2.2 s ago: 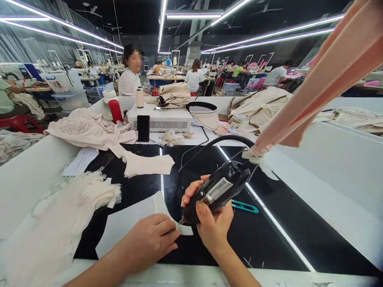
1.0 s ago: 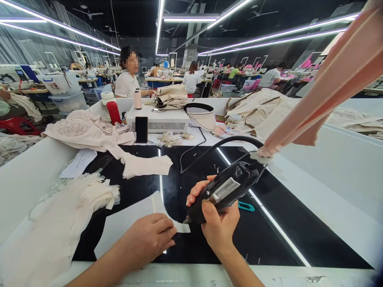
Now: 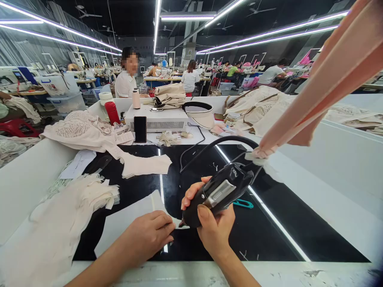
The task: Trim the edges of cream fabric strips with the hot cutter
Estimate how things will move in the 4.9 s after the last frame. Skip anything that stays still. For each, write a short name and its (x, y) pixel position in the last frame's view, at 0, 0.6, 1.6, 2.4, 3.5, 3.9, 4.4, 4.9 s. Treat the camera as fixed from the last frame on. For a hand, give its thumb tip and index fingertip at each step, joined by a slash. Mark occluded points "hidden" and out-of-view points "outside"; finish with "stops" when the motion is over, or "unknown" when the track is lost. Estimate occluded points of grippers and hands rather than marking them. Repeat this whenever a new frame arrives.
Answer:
black hot cutter: (218, 195) (215, 196) (225, 191) (221, 186) (209, 168) (199, 169) (204, 170) (205, 172)
cream fabric piece: (136, 217) (136, 217) (135, 217) (160, 211) (154, 235) stops
left hand: (173, 237)/(176, 230) (173, 236)/(177, 228) (173, 235)/(176, 226) (156, 216)/(162, 213) (170, 226)/(172, 208) (168, 226)/(171, 207) (167, 227)/(168, 211) (167, 227)/(169, 211)
right hand: (198, 200)/(204, 183) (196, 203)/(201, 185) (206, 199)/(211, 183) (201, 190)/(207, 179) (188, 175)/(196, 172) (179, 178)/(188, 175) (185, 175)/(192, 172) (184, 179)/(190, 173)

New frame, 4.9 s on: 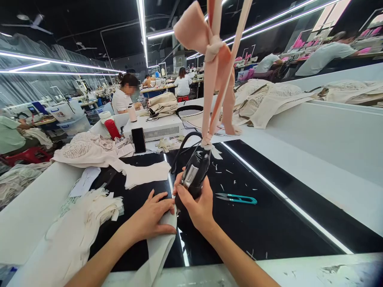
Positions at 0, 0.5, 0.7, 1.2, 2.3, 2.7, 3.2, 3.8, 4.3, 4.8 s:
black hot cutter: (194, 173) (195, 179) (193, 181) (192, 183) (200, 183) (199, 190) (209, 196) (179, 170) (176, 171) (183, 172)
cream fabric piece: (160, 246) (159, 247) (159, 247) (158, 250) (161, 235) (154, 242) (157, 242) stops
left hand: (173, 234)/(173, 218) (172, 236)/(177, 214) (172, 236)/(177, 212) (172, 239)/(179, 211) (148, 233)/(166, 234) (155, 217)/(167, 215) (159, 218)/(166, 215) (160, 219)/(167, 217) stops
right hand: (176, 182)/(183, 176) (175, 187)/(181, 180) (174, 190)/(181, 181) (174, 191)/(179, 184) (178, 193)/(185, 182) (179, 198)/(184, 183) (188, 204)/(192, 188) (163, 176)/(170, 168) (160, 177)/(168, 167) (166, 176)/(174, 167)

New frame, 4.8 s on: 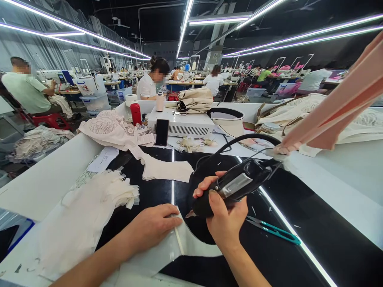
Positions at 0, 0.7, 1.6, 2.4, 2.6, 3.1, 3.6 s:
black hot cutter: (232, 187) (227, 190) (260, 205) (312, 233) (328, 246) (325, 249) (297, 237)
cream fabric piece: (168, 247) (166, 246) (172, 247) (176, 245) (163, 227) stops
left hand: (171, 222)/(182, 225) (170, 222)/(182, 224) (177, 234)/(182, 235) (180, 237)/(187, 237) (188, 246)/(196, 247) (184, 249)/(194, 249) (182, 248)/(193, 250)
right hand: (208, 185)/(217, 176) (202, 188)/(210, 180) (210, 196)/(219, 187) (243, 216)/(249, 200) (244, 223)/(255, 208) (238, 223)/(252, 208) (223, 213)/(234, 205)

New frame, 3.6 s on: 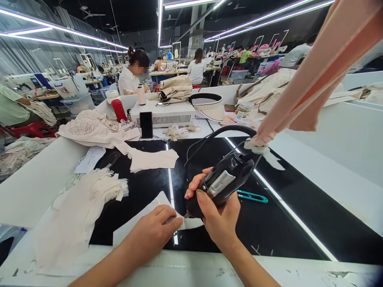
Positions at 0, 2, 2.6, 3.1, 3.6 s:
black hot cutter: (220, 184) (240, 146) stops
cream fabric piece: (152, 212) (171, 213) (149, 185) (153, 159) (153, 160)
left hand: (171, 224)/(181, 224) (168, 198)/(169, 204) (137, 166)/(140, 160) (137, 152)/(141, 147) (139, 156)/(142, 151)
right hand: (194, 186)/(203, 177) (170, 238)/(169, 218) (160, 184)/(154, 183) (169, 152)/(167, 150) (172, 151)/(166, 149)

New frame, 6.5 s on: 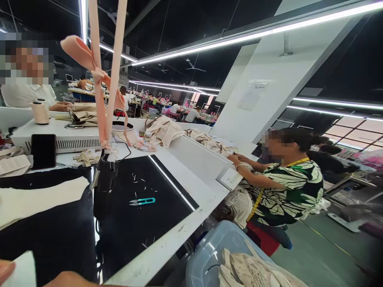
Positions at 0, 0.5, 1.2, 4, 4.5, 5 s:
cream fabric piece: hidden (13, 254) (47, 244) hidden hidden (50, 249)
teal thread snips: (143, 201) (143, 201) (143, 201) (71, 126) (72, 123) hidden

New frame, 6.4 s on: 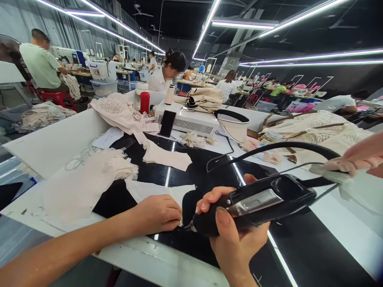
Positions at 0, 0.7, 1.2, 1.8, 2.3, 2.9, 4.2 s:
black hot cutter: (254, 204) (251, 201) (250, 201) (251, 199) (257, 197) (249, 196) (242, 199)
left hand: (180, 219)/(179, 223) (181, 221)/(180, 223) (175, 226)/(179, 220) (174, 226)/(177, 221) (173, 226)/(177, 221) (174, 226)/(178, 221) (177, 229)/(182, 219)
right hand: (218, 199)/(248, 175) (213, 197)/(241, 177) (213, 198)/(241, 177) (212, 196)/(237, 177) (215, 193)/(242, 175) (212, 190)/(239, 175) (210, 195)/(232, 178)

